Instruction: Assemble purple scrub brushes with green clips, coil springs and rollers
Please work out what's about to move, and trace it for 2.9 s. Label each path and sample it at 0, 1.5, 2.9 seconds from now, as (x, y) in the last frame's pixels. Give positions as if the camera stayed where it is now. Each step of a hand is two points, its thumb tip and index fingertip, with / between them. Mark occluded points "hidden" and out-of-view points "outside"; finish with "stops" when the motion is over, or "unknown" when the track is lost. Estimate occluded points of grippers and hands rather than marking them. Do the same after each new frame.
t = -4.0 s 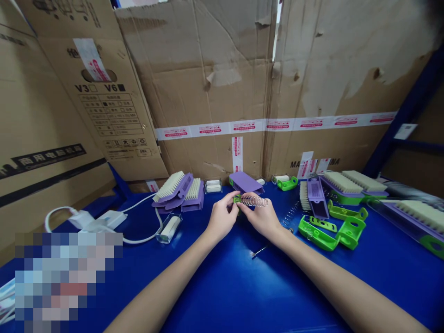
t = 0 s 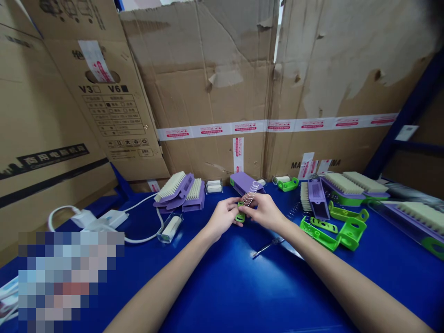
small green plastic clip: (240, 214) (239, 220) (237, 225)
metal coil spring: (252, 193) (252, 201) (257, 220)
left hand: (243, 209)/(246, 200) (247, 218)/(248, 209) (241, 230)/(250, 220)
right hand: (240, 208)/(241, 208) (241, 217)/(244, 216) (239, 225)/(248, 220)

